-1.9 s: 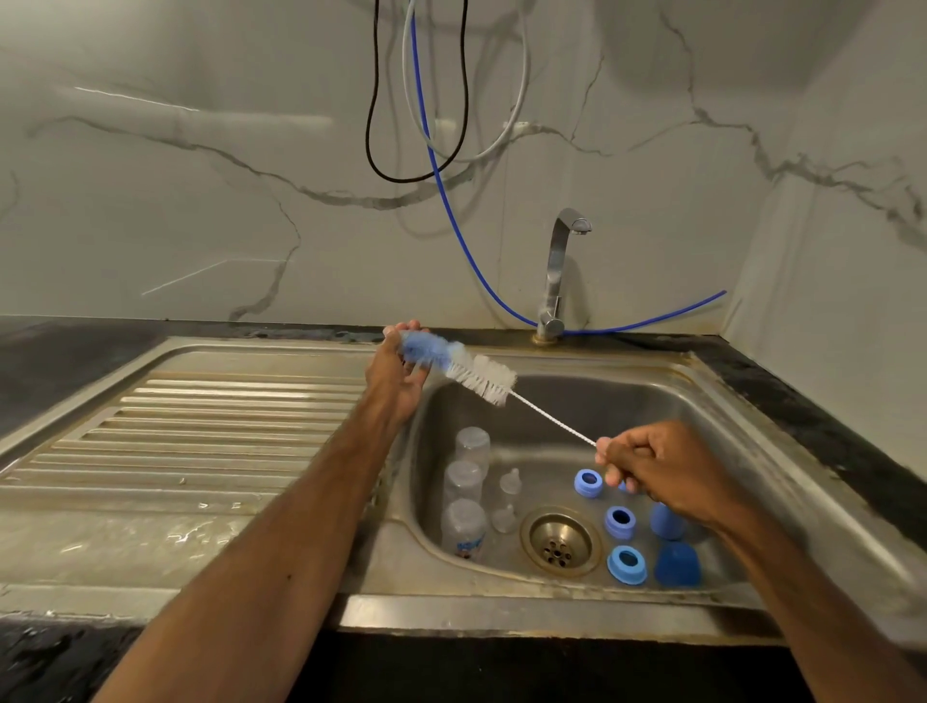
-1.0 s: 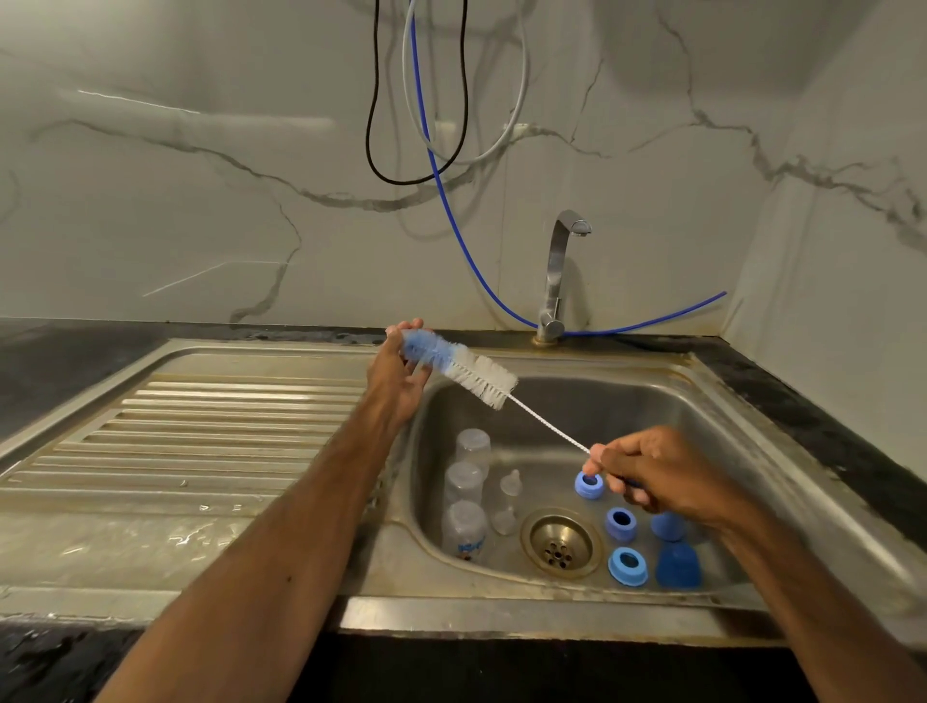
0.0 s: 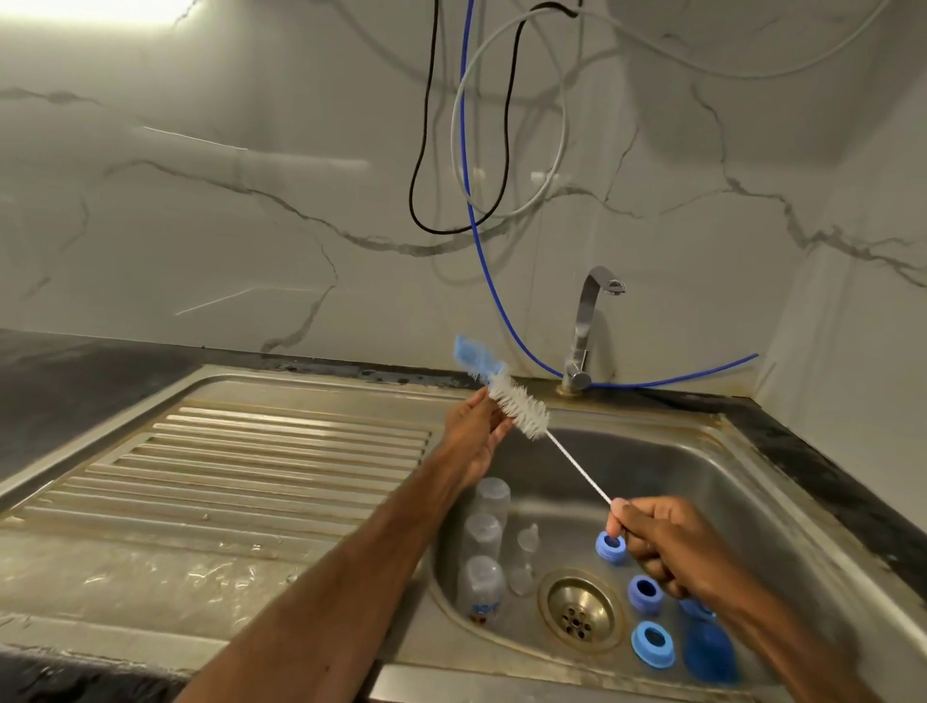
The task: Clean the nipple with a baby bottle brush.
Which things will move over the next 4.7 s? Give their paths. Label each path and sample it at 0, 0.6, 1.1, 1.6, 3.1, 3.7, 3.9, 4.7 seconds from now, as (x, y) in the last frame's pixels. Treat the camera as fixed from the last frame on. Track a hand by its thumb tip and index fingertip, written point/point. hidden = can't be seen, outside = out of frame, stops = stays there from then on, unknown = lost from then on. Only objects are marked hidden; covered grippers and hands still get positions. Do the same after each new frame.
bottle brush with blue tip: (546, 431) (566, 404) (558, 426) (574, 403) (571, 412) (589, 396) (567, 422) (579, 407)
clear bottle nipple: (497, 404) (562, 412) (521, 404) (548, 403) (540, 402) (574, 404) (532, 406) (552, 407)
left hand: (501, 388)/(513, 386) (557, 406)/(571, 405) (520, 395)/(532, 393) (550, 401)/(552, 392) (542, 399)/(539, 393) (566, 405)/(573, 401) (531, 402)/(532, 399) (550, 400)/(553, 403)
right hand: (614, 499)/(612, 538) (619, 479)/(610, 519) (612, 496)/(611, 538) (623, 476)/(615, 515) (617, 488)/(616, 532) (628, 474)/(623, 518) (617, 494)/(624, 541) (622, 485)/(618, 526)

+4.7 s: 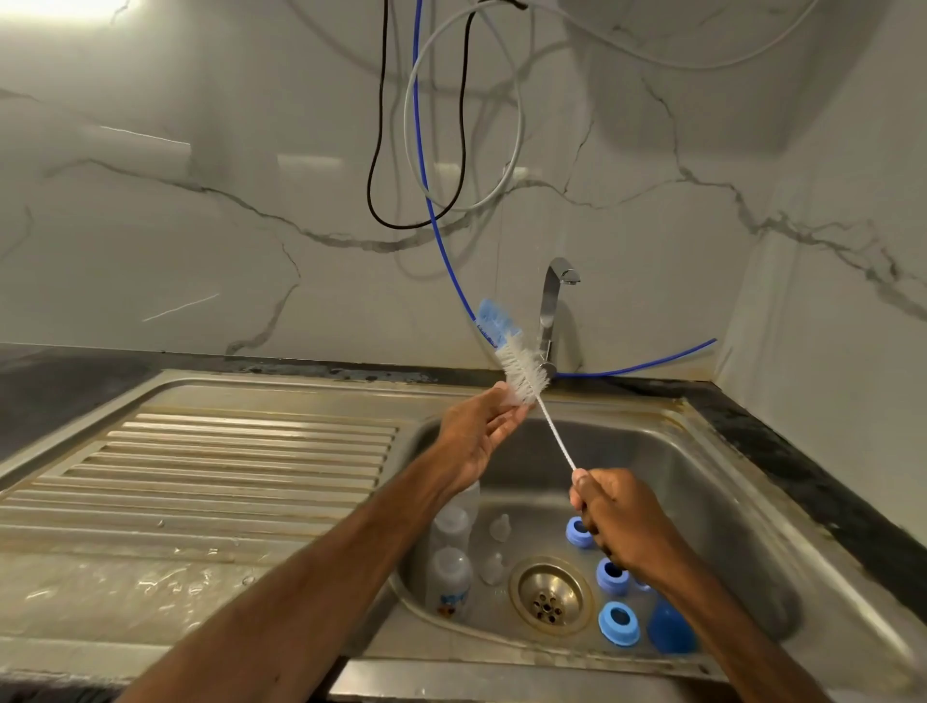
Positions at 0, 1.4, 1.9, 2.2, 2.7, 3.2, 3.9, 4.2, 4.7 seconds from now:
bottle brush with blue tip: (537, 396) (534, 399) (531, 402) (546, 395) (547, 396) (554, 395) (519, 409) (556, 387) (538, 417)
clear bottle nipple: (514, 397) (508, 396) (508, 399) (541, 408) (532, 422) (528, 417) (478, 390) (545, 429) (530, 595)
left hand: (511, 390)/(516, 393) (507, 397)/(513, 392) (513, 393)/(516, 391) (536, 400)/(549, 408) (532, 410)/(542, 408) (533, 407)/(541, 405) (484, 382)/(480, 389) (544, 418)/(541, 420) (520, 586)/(525, 568)
right hand: (581, 469)/(576, 510) (577, 470)/(576, 513) (575, 471)/(574, 513) (582, 469)/(579, 507) (589, 465)/(587, 507) (599, 462)/(592, 502) (567, 476)/(566, 518) (596, 455)/(588, 494) (588, 469)/(595, 511)

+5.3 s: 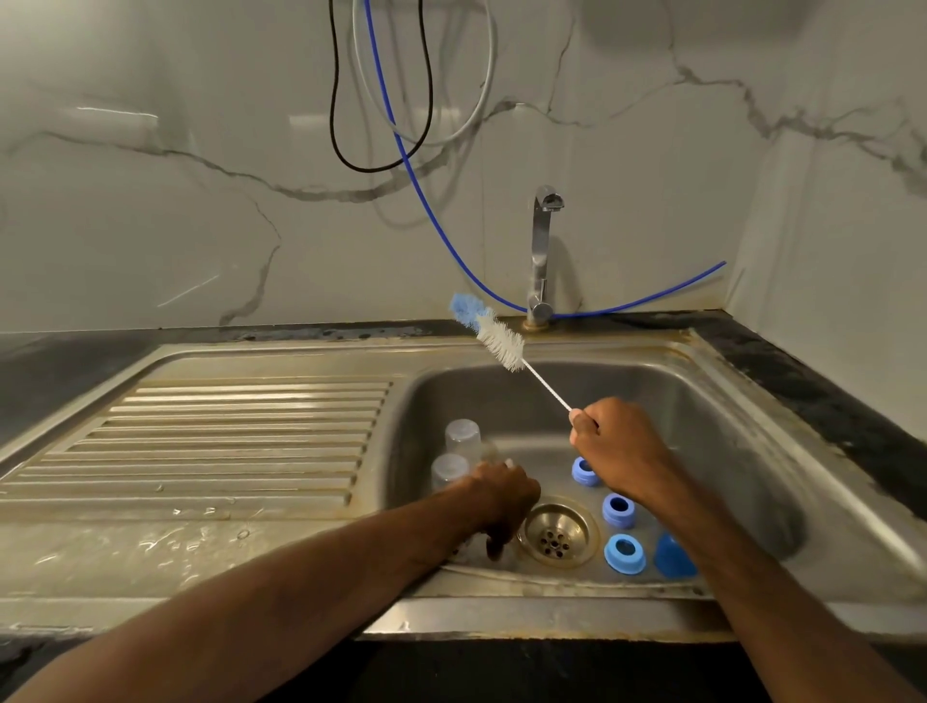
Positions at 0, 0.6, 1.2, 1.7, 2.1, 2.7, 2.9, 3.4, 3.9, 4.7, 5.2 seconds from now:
bottle brush with blue tip: (521, 361) (521, 362) (531, 347) (529, 347) (507, 362) (510, 378) (507, 388) (504, 400) (487, 389) (489, 379) (489, 375)
light blue bottle collar ring: (626, 552) (626, 552) (626, 552) (622, 536) (524, 402) (405, 341) (383, 342) (416, 343) (435, 343) (456, 349) (464, 338)
left hand: (503, 551)/(513, 509) (516, 549)/(522, 512) (614, 561)/(638, 529) (617, 540)/(626, 510) (526, 407)/(525, 398) (400, 330)/(409, 334) (377, 330)/(386, 336) (403, 331)/(415, 335) (425, 335)/(443, 336) (453, 347)/(461, 350) (458, 333)/(469, 337)
right hand: (578, 406)/(593, 448) (575, 407)/(591, 446) (589, 396)/(609, 433) (587, 396)/(609, 431) (580, 397)/(591, 435) (581, 414)/(619, 457) (578, 419)/(624, 460) (579, 433)/(610, 482) (550, 435)/(573, 470) (550, 415)/(560, 458) (543, 421)/(561, 455)

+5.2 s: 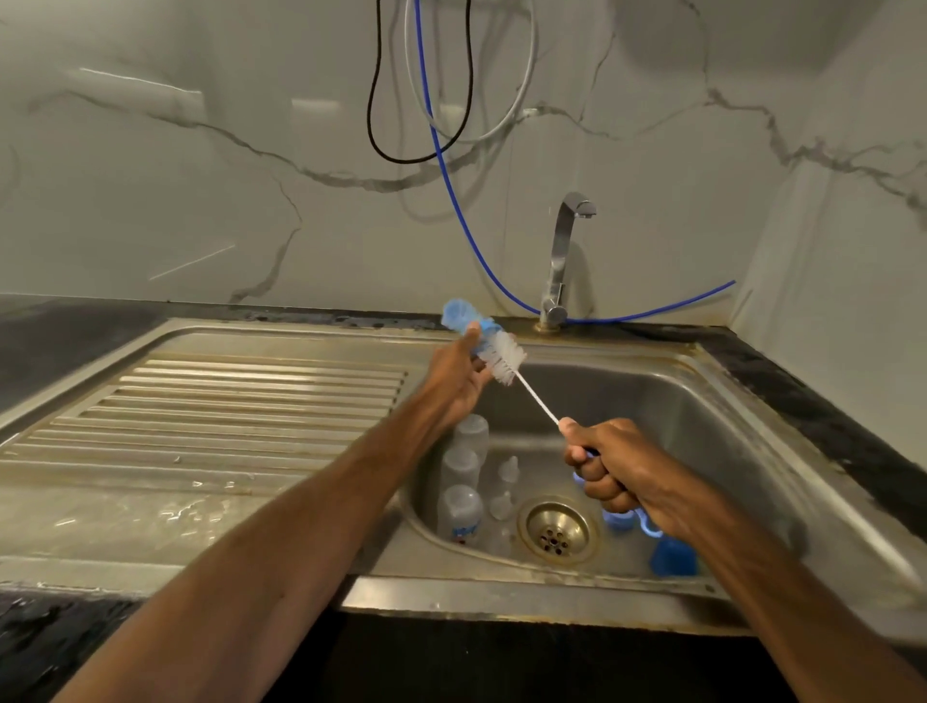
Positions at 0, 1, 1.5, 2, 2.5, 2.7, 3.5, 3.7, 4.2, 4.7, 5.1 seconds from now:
bottle brush with blue tip: (516, 373) (502, 379) (482, 392) (480, 386) (475, 389) (491, 390) (531, 344) (522, 345) (510, 348) (520, 346) (515, 362)
light blue bottle collar ring: (485, 335) (469, 352) (426, 344) (398, 339) (391, 334) (376, 330) (486, 331) (484, 324) (473, 334) (476, 318) (461, 323)
left hand: (480, 330)/(488, 334) (469, 341)/(476, 350) (423, 332)/(434, 340) (395, 322)/(398, 328) (391, 319)/(391, 328) (385, 314)/(379, 322) (486, 320)/(492, 322) (487, 316)/(489, 315) (478, 322)/(481, 325) (483, 309)/(488, 313) (470, 312)/(473, 313)
right hand: (565, 420)/(582, 454) (552, 419)/(560, 455) (539, 430)/(553, 472) (536, 421)/(570, 468) (533, 423)/(558, 477) (554, 427)/(573, 483) (581, 402)/(582, 452) (566, 406)/(578, 457) (556, 408)/(575, 459) (562, 406)/(581, 459) (563, 416)/(587, 467)

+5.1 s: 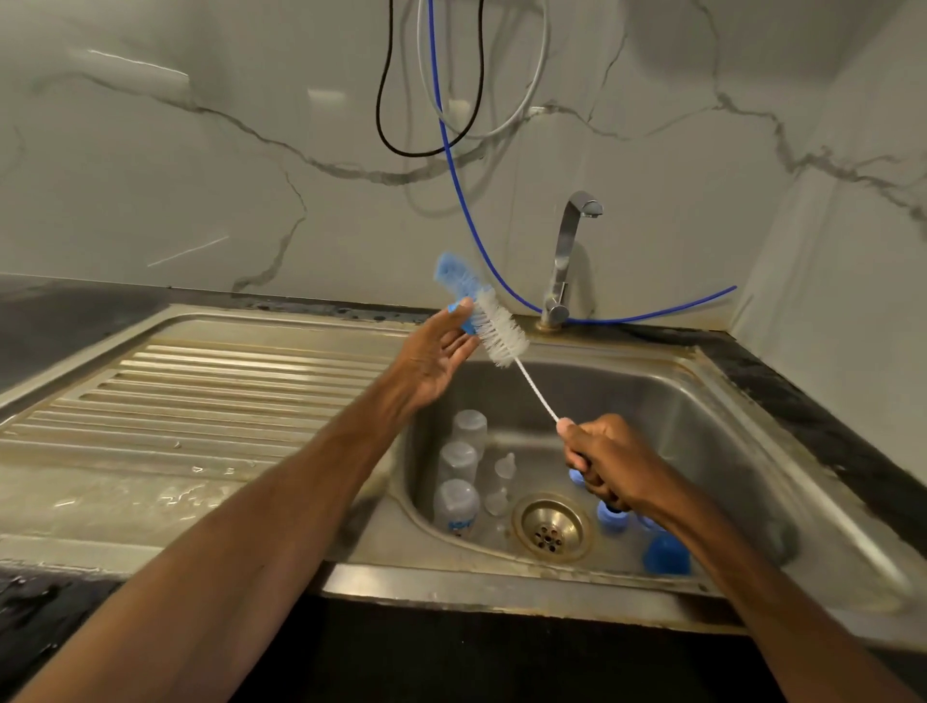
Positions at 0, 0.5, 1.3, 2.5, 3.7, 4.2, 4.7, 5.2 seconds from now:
bottle brush with blue tip: (517, 358) (532, 329) (534, 349) (527, 349) (543, 341) (539, 351) (544, 338) (540, 345)
light blue bottle collar ring: (463, 317) (511, 332) (486, 323) (482, 335) (507, 344) (501, 339) (514, 339) (509, 341)
left hand: (473, 307)/(476, 308) (510, 323)/(514, 322) (489, 312)/(497, 317) (483, 321)/(488, 329) (509, 333)/(520, 348) (502, 323)/(510, 333) (516, 334)/(522, 329) (505, 327)/(517, 334)
right hand: (563, 414)/(585, 464) (572, 391)/(585, 442) (578, 407)/(593, 458) (572, 406)/(588, 458) (582, 399)/(594, 449) (581, 408)/(595, 457) (584, 396)/(595, 446) (578, 403)/(592, 455)

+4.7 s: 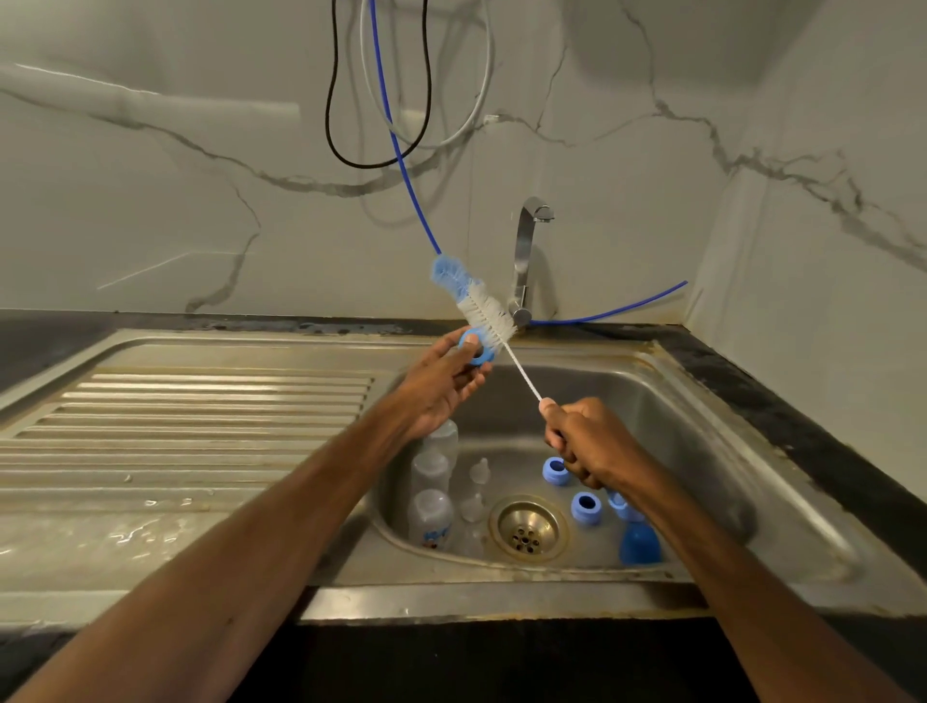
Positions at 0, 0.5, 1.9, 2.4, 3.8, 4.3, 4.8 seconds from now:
bottle brush with blue tip: (504, 342) (500, 350) (496, 358) (503, 347) (500, 350) (520, 350) (547, 346)
light blue bottle collar ring: (477, 345) (472, 347) (445, 348) (478, 356) (484, 359) (496, 351) (549, 411)
left hand: (478, 339)/(484, 334) (467, 333)/(479, 340) (449, 330)/(456, 345) (476, 337)/(488, 344) (475, 356)/(488, 354) (493, 352)/(501, 354) (550, 398)/(552, 415)
right hand: (546, 396)/(559, 445) (541, 404)/(558, 454) (544, 410)/(560, 461) (548, 400)/(567, 450) (547, 396)/(564, 449) (551, 402)/(561, 452) (587, 392)/(592, 431)

